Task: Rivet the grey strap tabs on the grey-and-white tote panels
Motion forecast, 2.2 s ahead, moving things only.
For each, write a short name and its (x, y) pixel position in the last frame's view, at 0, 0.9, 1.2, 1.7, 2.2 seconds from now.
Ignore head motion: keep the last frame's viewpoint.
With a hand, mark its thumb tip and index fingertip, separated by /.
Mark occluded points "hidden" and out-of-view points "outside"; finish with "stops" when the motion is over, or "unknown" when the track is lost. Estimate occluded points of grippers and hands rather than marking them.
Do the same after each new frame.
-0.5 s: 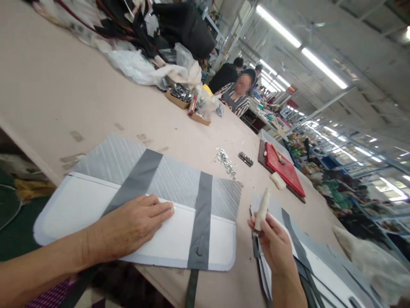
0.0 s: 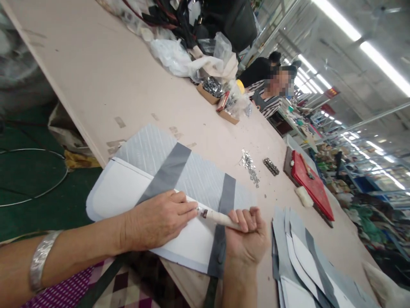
white rod-shaped hand tool: (223, 220) (219, 214) (218, 214) (200, 206) hidden
right hand: (259, 210)/(256, 215) (259, 203)/(253, 200) (260, 205)/(253, 202) (234, 198)/(223, 198) unknown

